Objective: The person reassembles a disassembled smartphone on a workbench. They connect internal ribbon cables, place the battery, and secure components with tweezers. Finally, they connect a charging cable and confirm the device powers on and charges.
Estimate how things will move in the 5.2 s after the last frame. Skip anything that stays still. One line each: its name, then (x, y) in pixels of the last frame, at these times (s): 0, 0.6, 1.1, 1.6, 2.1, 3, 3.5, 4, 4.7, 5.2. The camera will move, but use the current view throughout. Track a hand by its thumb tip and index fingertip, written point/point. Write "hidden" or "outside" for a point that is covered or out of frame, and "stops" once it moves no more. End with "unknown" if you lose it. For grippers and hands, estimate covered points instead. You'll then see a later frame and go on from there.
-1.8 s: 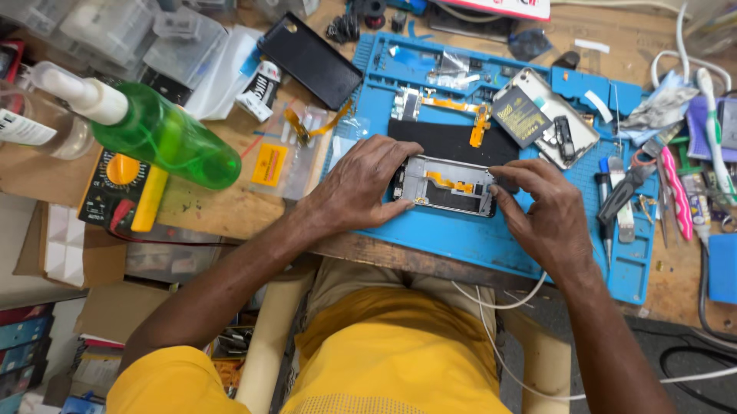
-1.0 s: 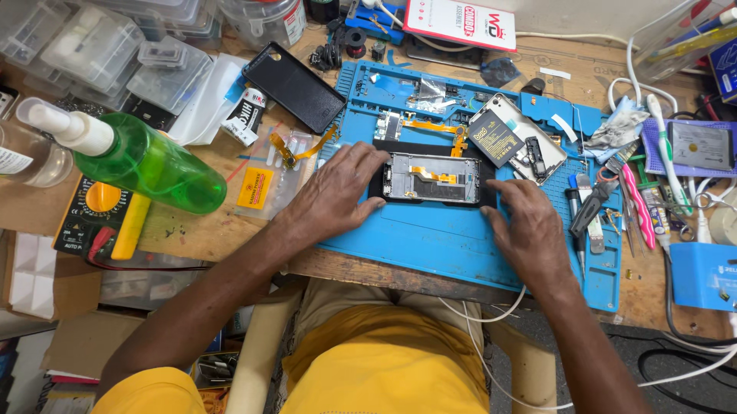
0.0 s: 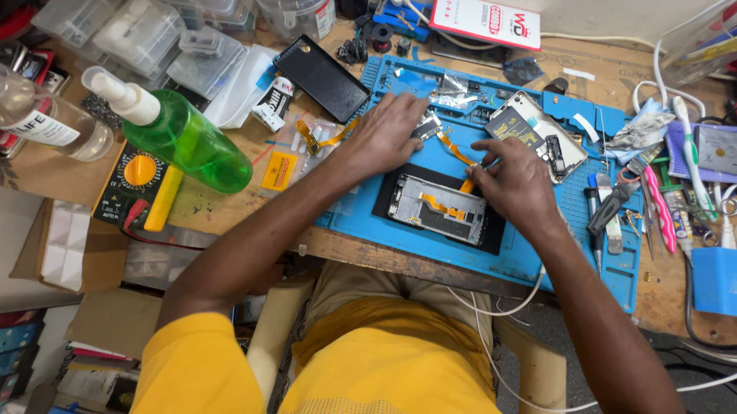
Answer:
circuit board with orange ribbon cable: (444, 140) (451, 138) (467, 162) (461, 172) (466, 183) (459, 200) (451, 195) (443, 193) (441, 188) (450, 193)
left hand: (421, 148)/(424, 104) (432, 121)/(439, 91) (432, 152)/(434, 127) (432, 166)/(431, 151) (435, 173)/(437, 157) (432, 186)/(437, 169) (419, 184)/(425, 167) (419, 176)/(425, 165) (428, 173)/(437, 165) (431, 178)/(436, 168)
right hand: (469, 174)/(477, 149) (463, 174)/(464, 146) (496, 178)/(489, 154) (482, 180)/(478, 160) (484, 190)/(476, 173) (485, 216)/(479, 195) (481, 219)/(481, 194) (480, 213)/(481, 192) (439, 214)/(450, 208) (441, 213)/(456, 209)

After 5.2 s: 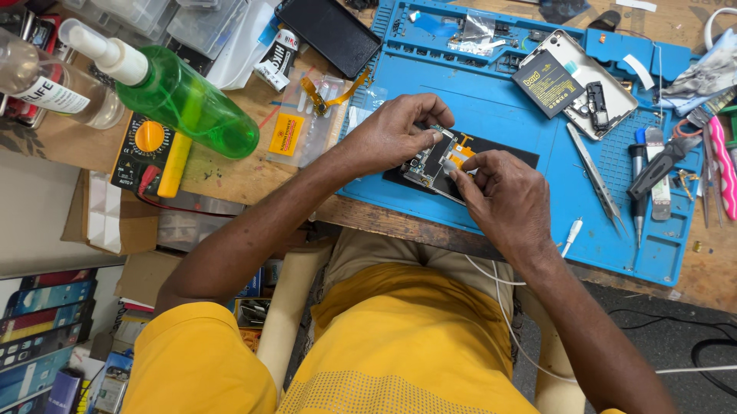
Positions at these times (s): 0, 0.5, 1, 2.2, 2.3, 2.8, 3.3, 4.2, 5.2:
circuit board with orange ribbon cable: (454, 147) (456, 150) (457, 153) (459, 156) (457, 157) (457, 155) (460, 158) (463, 160) (451, 161)
left hand: (444, 136)/(450, 124) (447, 150)/(452, 127) (449, 157)/(458, 127) (450, 156)/(448, 137) (451, 155)/(450, 136) (447, 163)/(452, 135) (446, 166)/(448, 139) (444, 147)/(446, 128) (446, 137)/(449, 129)
right hand: (454, 175)/(471, 170) (453, 176)/(471, 171) (455, 180)/(472, 171) (457, 167)/(465, 128) (457, 168)/(466, 127) (456, 167)/(465, 129) (454, 172)/(464, 133) (485, 156)/(493, 120) (461, 176)/(464, 158)

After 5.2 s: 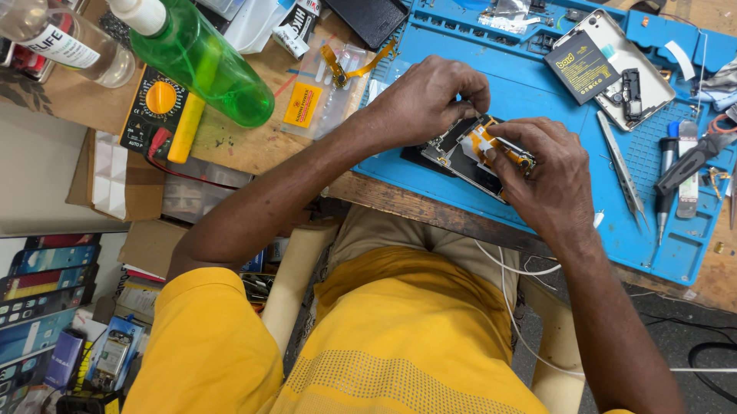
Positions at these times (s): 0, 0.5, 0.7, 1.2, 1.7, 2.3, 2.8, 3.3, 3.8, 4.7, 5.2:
open smartphone chassis: (472, 159) (472, 159) (472, 159) (472, 159) (472, 159) (472, 159) (472, 159) (475, 152) (482, 158) (488, 160) (473, 168)
circuit board with orange ribbon cable: (478, 137) (476, 136) (475, 135) (460, 128) (457, 136) (454, 132) (446, 125) (463, 122) (477, 134) (499, 145) (483, 155)
left hand: (474, 112)/(478, 103) (464, 111)/(470, 104) (463, 116)/(469, 109) (442, 96)/(452, 83) (418, 112)/(421, 101) (414, 108)/(418, 96) (413, 108)/(418, 93) (423, 166)/(428, 126) (412, 148)/(404, 87) (477, 119)/(482, 113) (474, 117)/(480, 113)
right hand: (487, 154)/(493, 135) (487, 156)/(493, 135) (486, 156)/(493, 134) (459, 130)/(462, 108) (453, 115)/(454, 102) (445, 113)/(449, 98) (434, 128)/(446, 104) (466, 175)/(477, 128) (481, 195)/(503, 120) (499, 117)/(506, 85) (495, 113)/(488, 99)

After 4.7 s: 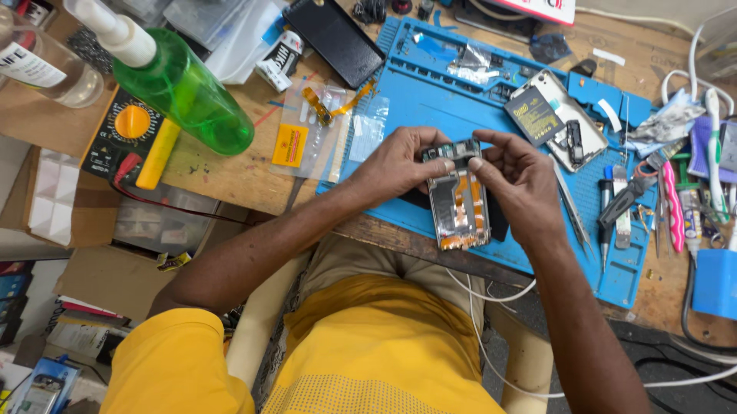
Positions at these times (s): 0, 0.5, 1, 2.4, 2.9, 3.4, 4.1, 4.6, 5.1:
open smartphone chassis: (457, 195) (444, 203) (440, 205) (442, 208) (453, 204) (454, 198) (447, 145) (430, 206) (431, 218)
circuit board with orange ribbon cable: (471, 187) (458, 196) (451, 198) (451, 202) (463, 199) (466, 194) (461, 129) (431, 195) (426, 206)
left hand: (453, 164)/(456, 159) (449, 163)/(454, 158) (443, 163)/(451, 160) (440, 168)/(443, 158) (436, 149)/(447, 160) (442, 160)/(449, 153) (408, 137)/(411, 114) (431, 159)/(440, 166) (464, 172)/(458, 171)
right hand: (472, 165)/(476, 137) (468, 160)/(462, 149) (475, 172)/(455, 156) (450, 160)/(453, 138) (464, 162)/(468, 136) (466, 160)/(473, 131) (493, 176)/(504, 145) (480, 190)/(481, 156) (476, 195)/(480, 163)

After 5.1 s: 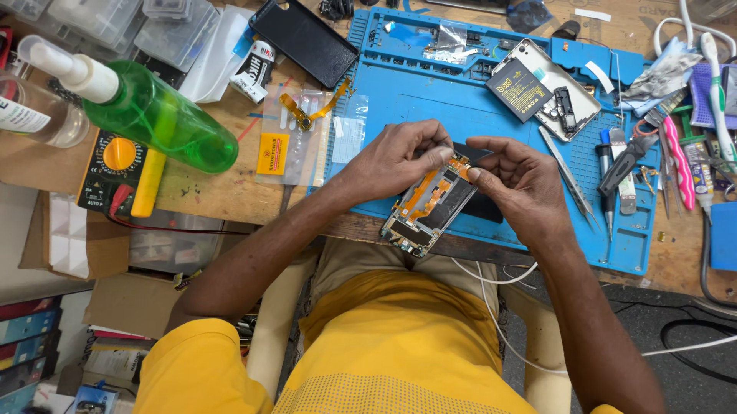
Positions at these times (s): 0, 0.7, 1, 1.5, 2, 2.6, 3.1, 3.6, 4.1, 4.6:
open smartphone chassis: (431, 205) (437, 213) (440, 215) (443, 210) (475, 175) (468, 170) (470, 171) (444, 177) (438, 188) (432, 170)
circuit board with orange ribbon cable: (419, 193) (424, 204) (428, 206) (432, 200) hidden hidden hidden (431, 166) (428, 176) (434, 159)
left hand: (452, 153)/(447, 153) (448, 165)/(447, 163) (447, 166)/(447, 167) (456, 161)/(453, 159) (488, 178)/(486, 160) (481, 163)/(482, 150) (482, 163)/(484, 150) (480, 131)/(478, 131) (466, 142)/(472, 146) (482, 162)/(486, 148)
right hand: (469, 175)/(469, 142) (475, 166)/(466, 163) (472, 168)/(465, 168) (487, 163)/(479, 161) (507, 176)/(512, 164) (497, 172)/(501, 159) (501, 164)/(505, 153) (505, 130)/(490, 124) (483, 144)/(480, 140) (524, 175)/(525, 159)

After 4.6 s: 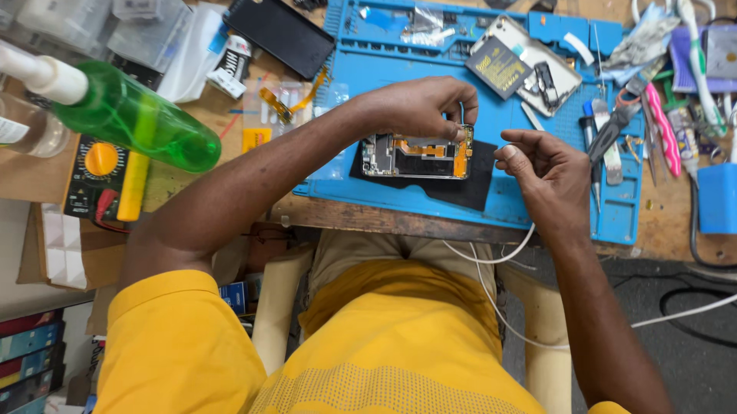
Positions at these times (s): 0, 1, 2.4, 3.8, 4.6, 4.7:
open smartphone chassis: (417, 153) (431, 145) stops
circuit board with orange ribbon cable: (417, 141) (443, 140) stops
L-shaped orange flex cable: (295, 108) (295, 108) (300, 104) (384, 76) stops
left hand: (463, 140)/(467, 126) (260, 115)/(254, 98) (273, 106)/(276, 97) (436, 188)/(455, 148) (442, 185)/(472, 153) (444, 183)/(477, 155)
right hand: (504, 148)/(505, 134) (507, 168)/(490, 156) (507, 168)/(507, 148) (502, 167)/(498, 149) (528, 152)/(526, 135) (532, 155)/(533, 135)

